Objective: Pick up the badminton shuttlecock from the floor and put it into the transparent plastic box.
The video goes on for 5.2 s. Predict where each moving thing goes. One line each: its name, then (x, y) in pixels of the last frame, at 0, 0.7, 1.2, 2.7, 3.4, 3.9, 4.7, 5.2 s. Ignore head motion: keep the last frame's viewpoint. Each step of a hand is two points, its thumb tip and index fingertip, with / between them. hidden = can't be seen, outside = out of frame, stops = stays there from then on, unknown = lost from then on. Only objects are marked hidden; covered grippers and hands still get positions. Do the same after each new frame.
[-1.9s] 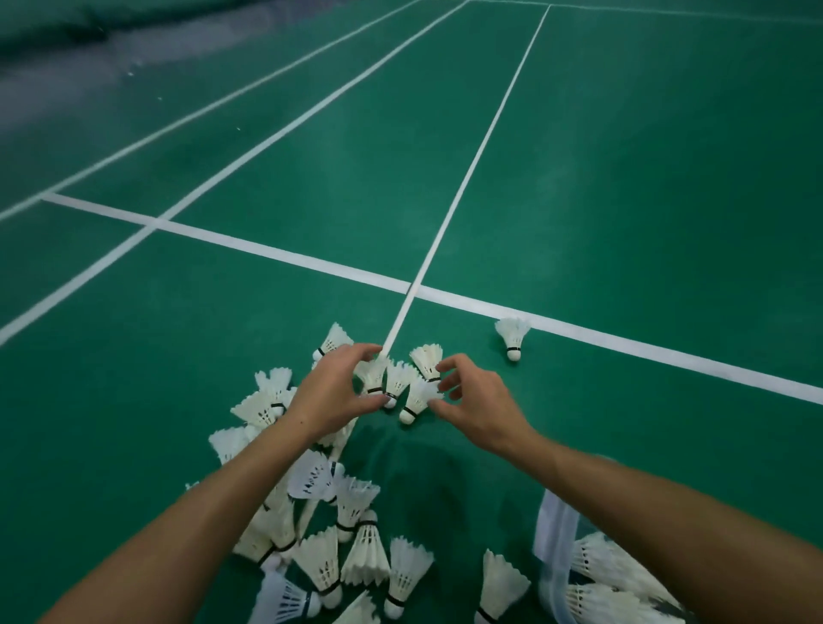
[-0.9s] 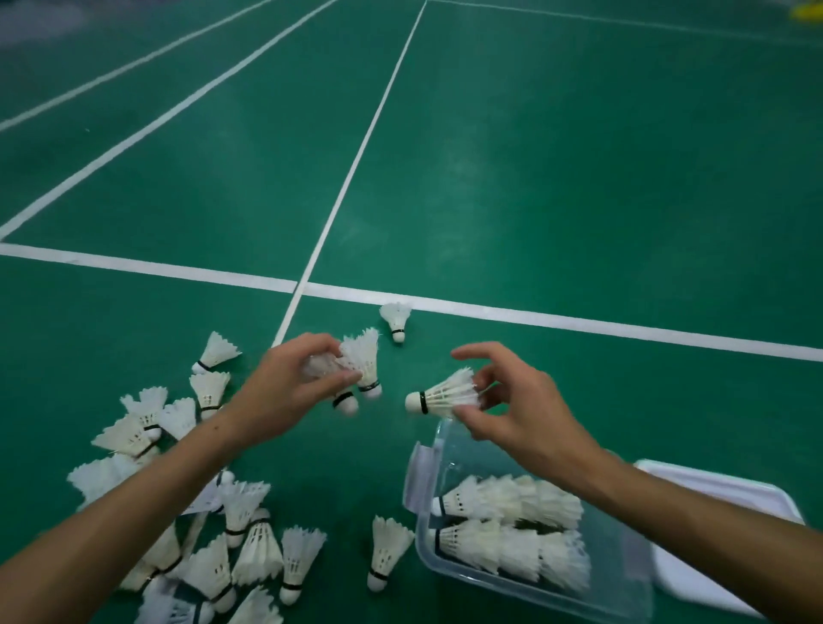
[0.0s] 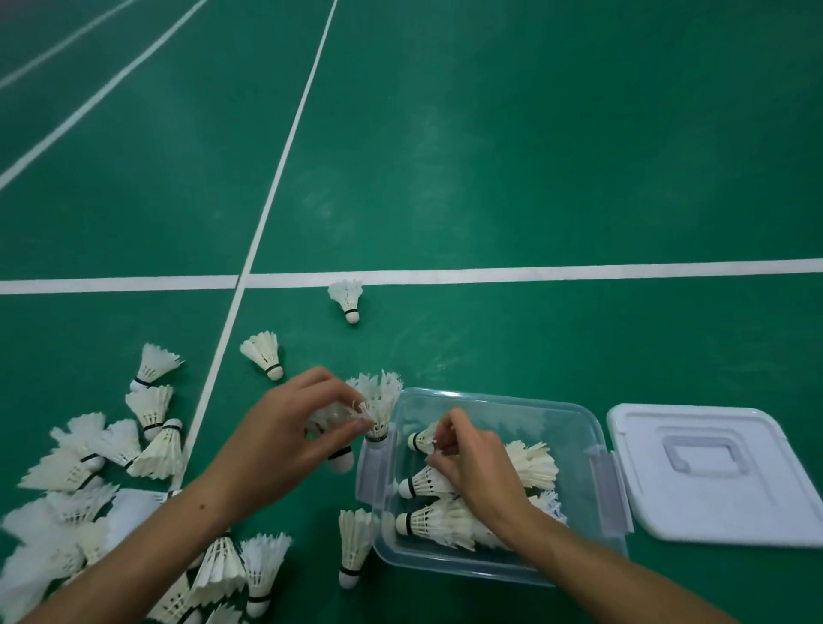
white feather shuttlecock: (378, 403) (452, 414) (454, 443) hidden hidden hidden hidden hidden
white feather shuttlecock: (334, 434) (422, 417) (390, 397) (499, 434) (469, 442) (465, 442) hidden hidden
left hand: (367, 424)/(365, 411) (450, 425)/(451, 405) (400, 427)/(401, 396) (475, 464)/(464, 389) (470, 472)/(461, 406) (449, 430)/(428, 376) (190, 397)/(163, 353) (157, 480)/(184, 388)
right hand: (426, 460)/(437, 441) (451, 444)/(453, 393) (474, 456)/(467, 442) (508, 457)/(510, 446) (475, 450)/(469, 444) (484, 448)/(493, 423) (239, 362)/(248, 337) (256, 365)/(241, 335)

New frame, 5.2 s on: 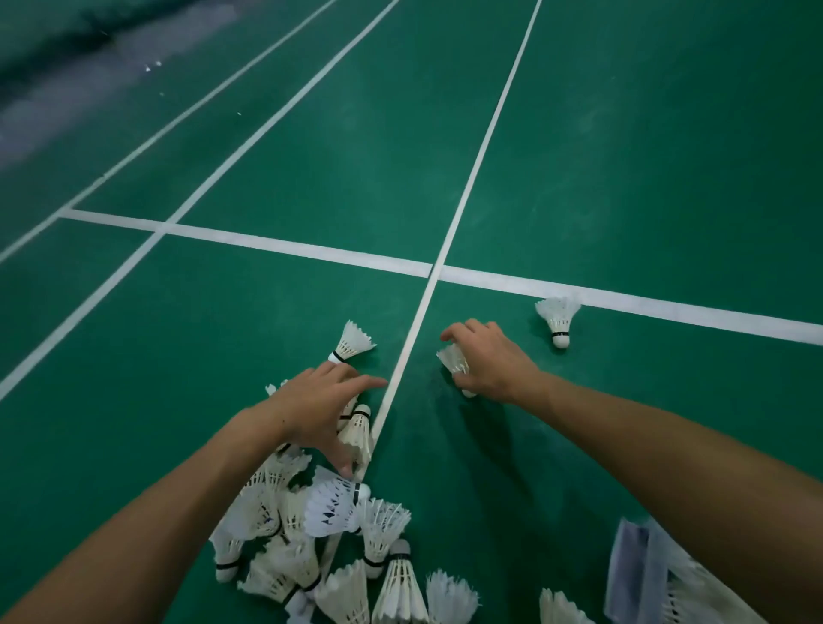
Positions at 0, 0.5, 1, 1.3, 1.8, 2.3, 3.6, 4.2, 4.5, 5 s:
cream feather shuttlecock: (457, 367) (479, 378) (742, 471) outside outside (800, 595) hidden hidden hidden hidden
cream feather shuttlecock: (356, 435) (386, 414) (683, 529) outside outside outside outside outside outside hidden
cream feather shuttlecock: (345, 410) (327, 445) (634, 545) outside outside hidden hidden hidden outside outside
left hand: (357, 473)/(385, 380) (389, 397)/(399, 366) (666, 490)/(705, 417) (815, 573)/outside outside/(820, 569) outside/(790, 607) outside outside/(816, 558) outside outside
right hand: (457, 374)/(446, 336) (483, 380)/(473, 338) (792, 499)/(783, 423) outside outside outside outside outside outside outside

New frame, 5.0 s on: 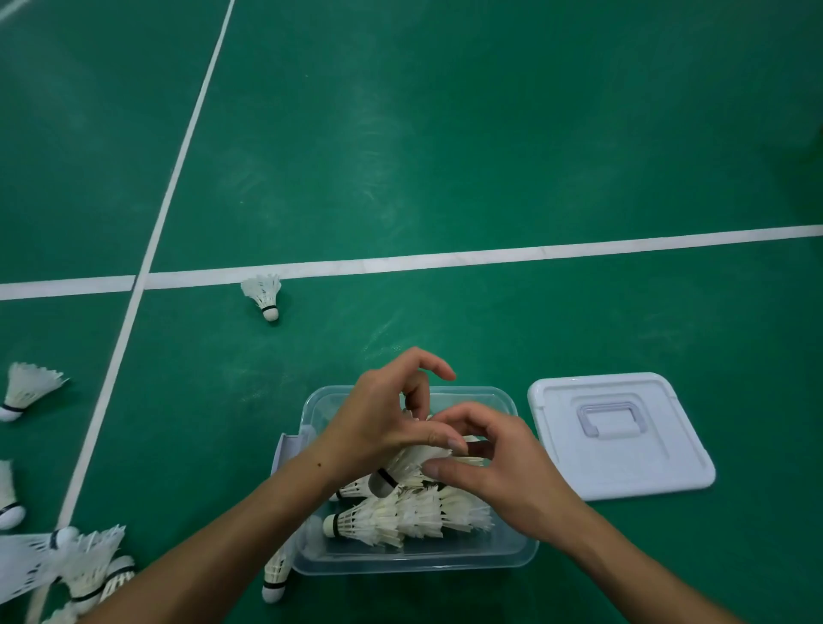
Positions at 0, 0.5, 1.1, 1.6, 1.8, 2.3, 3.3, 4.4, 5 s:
cream feather shuttlecock: (405, 467) (488, 415) (455, 424) (458, 433) (458, 433) hidden hidden hidden hidden
white feather shuttlecock: (6, 495) (6, 495) (6, 495) (6, 495) (6, 495) (6, 495) (6, 495) (197, 408) (352, 493)
white feather shuttlecock: outside outside outside outside outside outside outside (96, 370) (258, 412)
cream feather shuttlecock: outside outside outside outside outside outside outside (58, 436) (228, 468)
left hand: (463, 440)/(447, 381) (452, 444)/(443, 401) (435, 455)/(428, 415) (441, 462)/(437, 423) (447, 464)/(435, 419) (339, 391)/(312, 345) outside (39, 409)/(34, 398) (225, 445)/(221, 425)
right hand: (426, 466)/(431, 434) (495, 431)/(509, 418) (464, 434)/(471, 420) (476, 438)/(484, 404) (486, 437)/(496, 407) (385, 400)/(401, 342) outside (201, 412)/(186, 355) (359, 510)/(349, 466)

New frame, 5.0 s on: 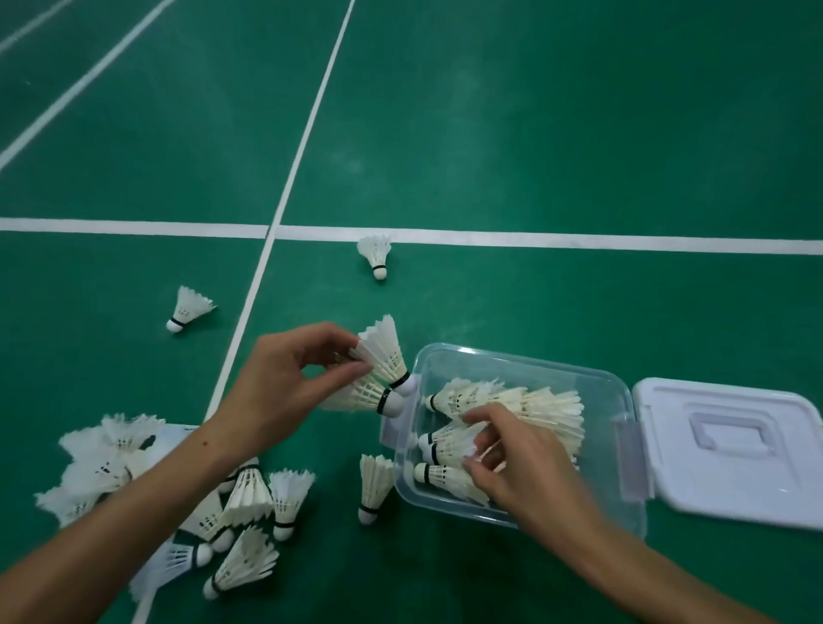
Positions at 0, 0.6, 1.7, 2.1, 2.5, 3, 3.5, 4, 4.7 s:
white feather shuttlecock: (386, 354) (423, 392) (485, 438) (472, 451) (467, 448) hidden hidden hidden hidden
cream feather shuttlecock: (364, 395) (383, 438) (442, 400) (439, 382) (449, 392) (489, 405) (529, 410) (517, 454) (515, 450)
left hand: (367, 374)/(363, 356) (408, 397)/(414, 396) (451, 388)/(455, 365) (439, 388)/(451, 349) (444, 394)/(460, 358) (488, 409)/(523, 338) (522, 414)/(528, 336) (494, 480)/(498, 419) (501, 469)/(493, 413)
right hand: (464, 461)/(459, 419) (450, 463)/(463, 409) (490, 462)/(494, 417) (484, 466)/(476, 429) (480, 456)/(473, 425) (509, 435)/(518, 372) (539, 438)/(552, 430) (527, 488)/(543, 484) (515, 480)/(535, 481)

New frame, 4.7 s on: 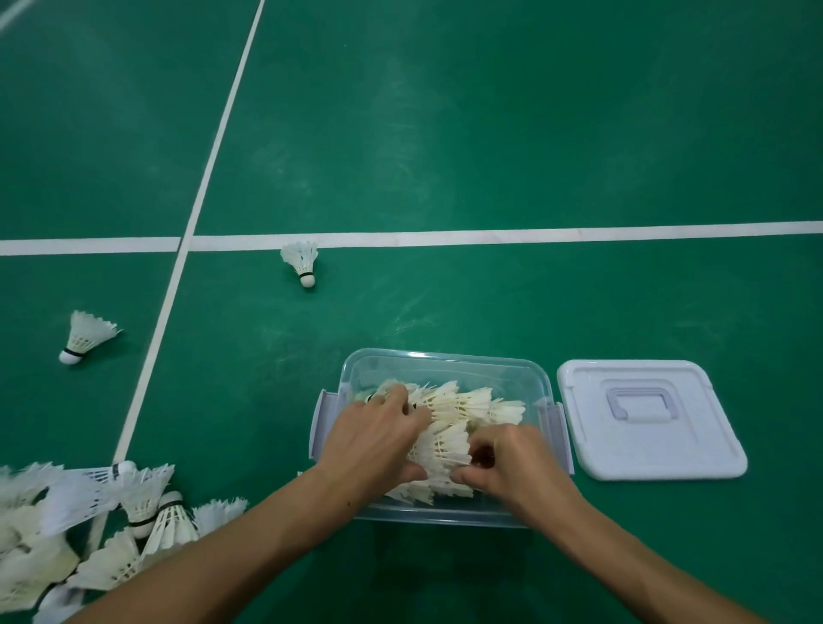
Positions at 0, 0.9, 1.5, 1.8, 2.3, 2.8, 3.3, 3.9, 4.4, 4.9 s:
cream feather shuttlecock: (447, 445) (419, 459) hidden hidden hidden hidden hidden hidden hidden hidden
white feather shuttlecock: hidden hidden (112, 504) (112, 504) (133, 477) (308, 371) (538, 419) (495, 442) (476, 453) hidden
white plastic shuttlecock: (85, 495) (85, 495) (85, 495) (93, 489) (111, 465) (235, 396) (445, 426) (442, 438) stops
bright white shuttlecock: hidden hidden hidden hidden (45, 493) (99, 421) (458, 445) (460, 449) (452, 447) (508, 416)
left hand: (436, 466)/(426, 411) (289, 392)/(269, 323) (73, 521)/(56, 456) (107, 508)/(90, 452) (107, 486)/(102, 447) (237, 416)/(225, 383) (430, 459)/(442, 419) (435, 466)/(441, 432) (431, 465)/(434, 428) (478, 443)/(471, 416)
right hand: (450, 475)/(469, 473) (330, 381)/(344, 347) (125, 514)/(138, 461) (137, 494)/(118, 456) (159, 460)/(138, 433) (337, 381)/(331, 326) (546, 436)/(556, 386) (480, 458)/(485, 415) (470, 466)/(471, 409) (488, 446)/(475, 380)

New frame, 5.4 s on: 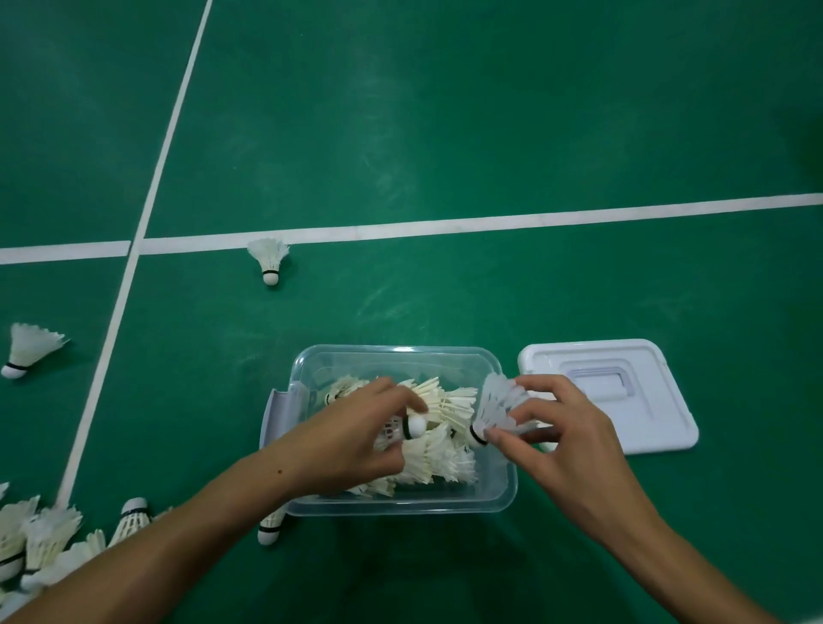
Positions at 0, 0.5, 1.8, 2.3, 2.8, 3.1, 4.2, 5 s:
white plastic shuttlecock: (400, 430) (433, 435) (411, 382) (510, 401) (506, 435) (467, 437) (462, 454) hidden
bright white shuttlecock: (498, 409) (479, 434) (447, 455) (447, 455) (447, 455) (447, 455) (447, 455) hidden
left hand: (404, 448)/(426, 412) (452, 463)/(444, 430) (447, 376)/(445, 384) (476, 444)/(466, 378) (463, 458)/(461, 416) (457, 468)/(453, 420) (432, 466)/(433, 415) (10, 528)/outside
right hand: (489, 433)/(505, 438) (470, 447)/(487, 436) (461, 423)/(460, 404) (516, 413)/(523, 386) (512, 448)/(506, 402) (463, 438)/(461, 386) (474, 395)/(476, 362) (71, 506)/(68, 444)

